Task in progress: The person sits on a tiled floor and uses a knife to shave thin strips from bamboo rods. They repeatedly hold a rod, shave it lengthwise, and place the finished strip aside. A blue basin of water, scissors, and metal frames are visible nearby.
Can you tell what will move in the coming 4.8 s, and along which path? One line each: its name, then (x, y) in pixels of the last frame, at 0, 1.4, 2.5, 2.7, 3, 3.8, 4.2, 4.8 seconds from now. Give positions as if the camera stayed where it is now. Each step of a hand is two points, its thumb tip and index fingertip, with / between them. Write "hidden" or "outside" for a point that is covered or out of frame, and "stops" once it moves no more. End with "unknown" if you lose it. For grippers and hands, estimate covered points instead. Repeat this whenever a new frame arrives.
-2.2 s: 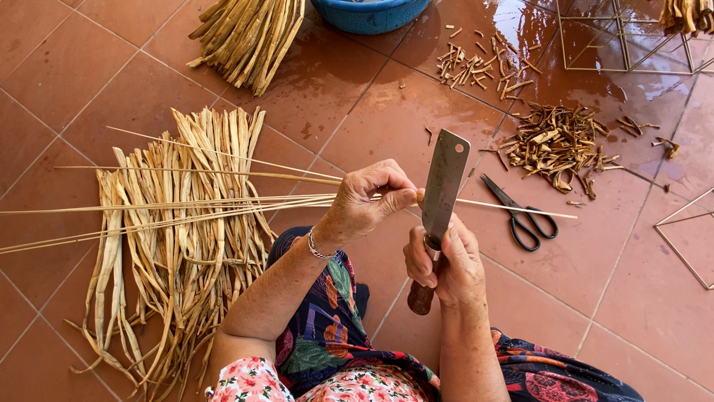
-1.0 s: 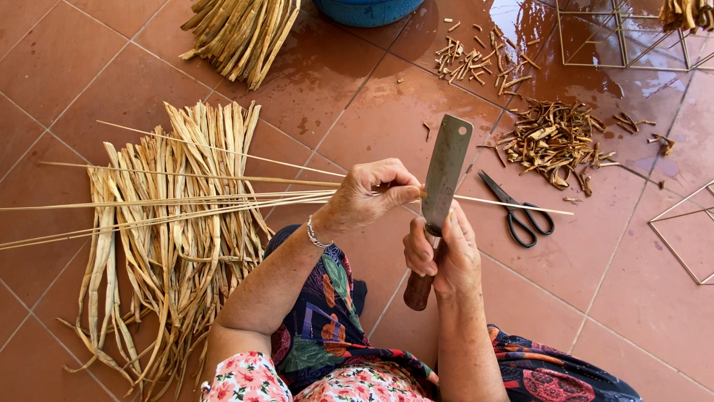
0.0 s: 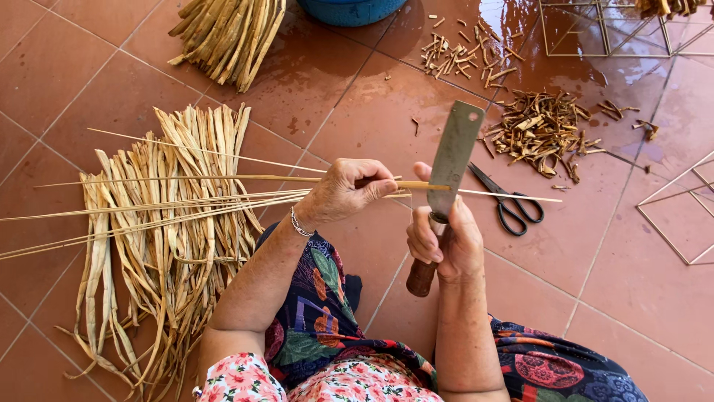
cleaver knife with wooden handle: (444, 188) (416, 193) (507, 196) (477, 194) (545, 200) (496, 194) (473, 203) (460, 229)
long bamboo strip: (312, 180) (317, 190) (358, 172) (360, 173) (340, 169) (356, 190) (343, 176) (322, 165)
left hand: (395, 187)/(394, 186) (397, 191)/(397, 188) (394, 179)/(393, 175) (410, 183)/(408, 179) (395, 170)/(396, 172) (435, 190)/(447, 168) (434, 198)/(439, 190) (423, 228)/(431, 216)
right hand: (458, 200)/(416, 173) (438, 197)/(402, 180) (526, 203)/(487, 165) (502, 200)/(460, 168) (558, 208)/(529, 169) (512, 209)/(482, 171) (492, 223)/(453, 188) (482, 248)/(440, 218)

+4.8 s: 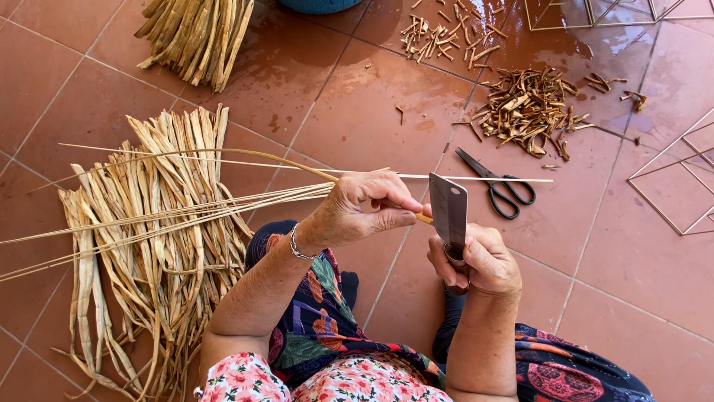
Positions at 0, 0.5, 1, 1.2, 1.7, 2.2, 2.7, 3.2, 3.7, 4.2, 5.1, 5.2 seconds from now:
cleaver knife with wooden handle: (450, 221) (450, 226) (437, 227) (433, 221) (495, 217) (498, 205) (430, 207) (524, 205) (453, 200) (445, 197) (427, 191) (430, 190)
long bamboo strip: (301, 166) (296, 169) (294, 158) (293, 160) (296, 184) (342, 192) (394, 207) (407, 192) (413, 196) (435, 212) (456, 208) (460, 207)
left hand: (411, 223)/(418, 210) (412, 223)/(417, 214) (410, 225)/(412, 215) (413, 229)/(414, 217) (391, 218)/(393, 206) (379, 216)/(387, 191) (404, 216)/(402, 209) (373, 186)/(374, 181) (392, 206)/(393, 182) (403, 206)/(401, 199) (414, 204)/(407, 193) (412, 204)/(409, 182)
right hand: (473, 239)/(428, 211) (473, 244)/(427, 215) (462, 245)/(425, 226) (457, 241)/(431, 230) (501, 245)/(450, 194) (500, 235)/(458, 197) (451, 229)/(415, 200) (529, 234)/(481, 187) (478, 223)/(443, 200) (463, 222)/(427, 189) (447, 209)/(418, 195) (455, 205)/(427, 197)

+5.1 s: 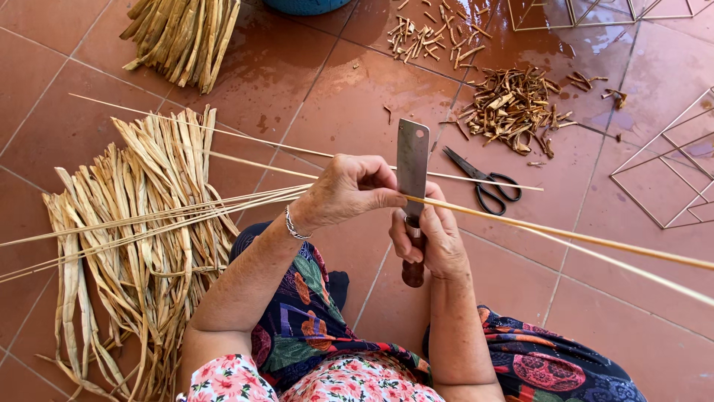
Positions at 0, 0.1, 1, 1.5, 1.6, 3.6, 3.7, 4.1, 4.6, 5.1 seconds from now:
cleaver knife with wooden handle: (412, 188) (415, 187) (422, 187) (446, 177) (411, 183) (336, 234) (343, 228) (378, 220) (438, 192) (433, 170)
long bamboo strip: (441, 204) (445, 203) (443, 193) (427, 174) (432, 185) hidden (254, 97) (316, 156) (316, 178) (369, 172)
thin bamboo sliver: hidden hidden hidden hidden hidden hidden hidden (458, 165) (424, 206) (424, 206)
left hand: (400, 200)/(393, 191) (398, 201)/(394, 179) (372, 186)/(370, 185) (347, 168)/(343, 166) (356, 176)/(353, 175) unknown
right hand: (431, 205)/(404, 192) (440, 201)/(413, 194) (439, 192)/(400, 180) (462, 183)/(423, 167) (430, 186)/(395, 175) (334, 227)/(326, 234) (344, 223)/(334, 229) (385, 217)/(361, 213) (453, 188)/(428, 171) (444, 174)/(417, 165)

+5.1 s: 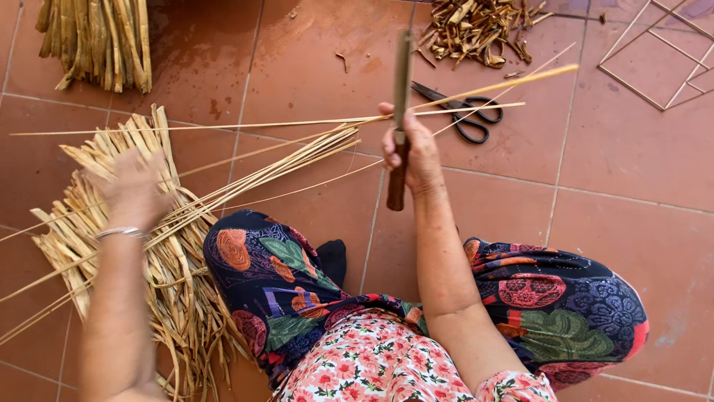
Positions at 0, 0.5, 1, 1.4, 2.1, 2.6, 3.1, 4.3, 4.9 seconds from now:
cleaver knife with wooden handle: (400, 112) (400, 104) (442, 100) (465, 107) (455, 111) (417, 119) (426, 117) (457, 103) (479, 101)
long bamboo strip: (335, 132) (325, 119) (271, 156) (283, 155) (283, 150) (287, 151) (287, 146) (271, 145) (264, 141)
left hand: (180, 196)/(161, 153) (310, 126)/(309, 127) (319, 133)/(322, 116) (373, 123)/(373, 117) (376, 127)/(377, 116) (374, 124)/(374, 101) (367, 135)/(371, 135) (347, 124)/(346, 125) (353, 116)/(353, 114)
right hand: (412, 112)/(384, 110) (413, 107)/(393, 87) (459, 106)/(433, 80) (480, 116)/(446, 83) (473, 115)/(435, 90) (435, 119)/(402, 100) (450, 129)/(405, 108) (477, 117)/(447, 91) (496, 112)/(454, 76)

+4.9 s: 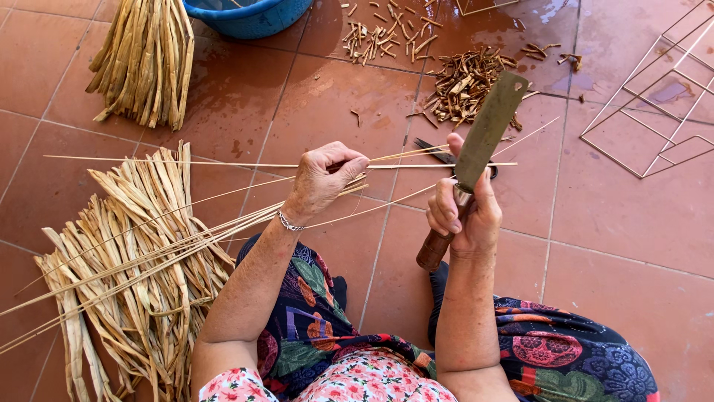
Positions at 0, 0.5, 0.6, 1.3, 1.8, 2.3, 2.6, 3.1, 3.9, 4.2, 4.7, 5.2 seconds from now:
cleaver knife with wooden handle: (477, 159) (457, 163) (437, 165) (366, 273) (418, 395) (401, 356) (482, 340) (459, 306) (402, 262) (399, 256) (428, 254) (466, 209)
long bamboo strip: (284, 179) (285, 181) (285, 180) (277, 208) (297, 221) (354, 292) (376, 290) (384, 268) (388, 272) (386, 273) (368, 243) (378, 226)
left hand: (365, 164)/(366, 162) (372, 162)/(371, 159) (377, 166)/(376, 163) (331, 269)/(333, 254) (342, 340)/(355, 315) (351, 274)/(349, 252) (368, 275)/(355, 265) (381, 265)/(371, 252) (379, 271)/(361, 258) (378, 271)/(357, 261) (337, 230)/(329, 224) (364, 224)/(355, 222)
right hand: (492, 169)/(456, 136) (474, 166)/(433, 144) (458, 166)/(419, 147) (411, 296)/(371, 297) outside/(381, 373) (476, 401)/(414, 351) (521, 370)/(451, 354) (476, 331)/(437, 269) (432, 284)/(398, 285) (428, 276)/(390, 267) (455, 278)/(422, 264) (487, 229)/(450, 211)

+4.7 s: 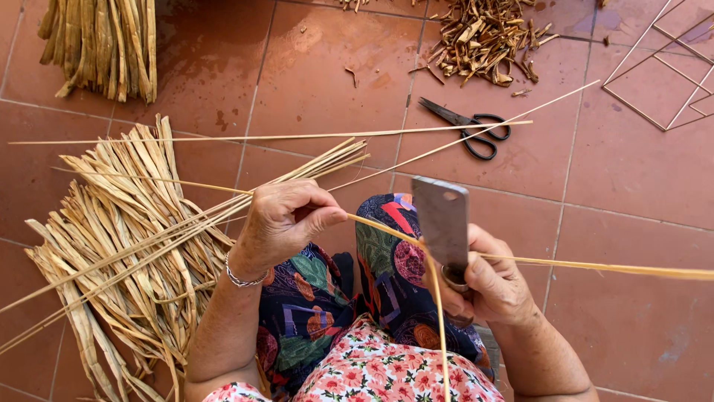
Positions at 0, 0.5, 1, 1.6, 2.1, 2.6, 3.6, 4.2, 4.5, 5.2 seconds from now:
cleaver knife with wooden handle: (446, 237) (486, 183) (503, 170) (419, 194) (418, 194) (462, 148) (441, 120) (415, 151) (415, 223) (411, 312)
long bamboo strip: (379, 227) (388, 206) (389, 189) (402, 197) (399, 194) (377, 158) (344, 138) (411, 141) (414, 247) (349, 322)
left hand: (344, 214)/(334, 207) (373, 205)/(363, 203) (387, 192)/(370, 191) (398, 199)/(372, 202) (385, 198)/(368, 197) (336, 159)/(327, 160) (340, 136)/(342, 136) (388, 143)/(383, 142) (378, 233)/(371, 231) (297, 277)/(286, 235)
right hand: (477, 262)/(439, 247) (510, 205)/(468, 185) (522, 194)/(470, 163) (441, 200)/(398, 196) (442, 201)/(410, 193) (482, 150)/(446, 141) (452, 93)/(424, 95) (435, 146)/(398, 145) (442, 247)/(392, 237) (446, 343)/(392, 332)

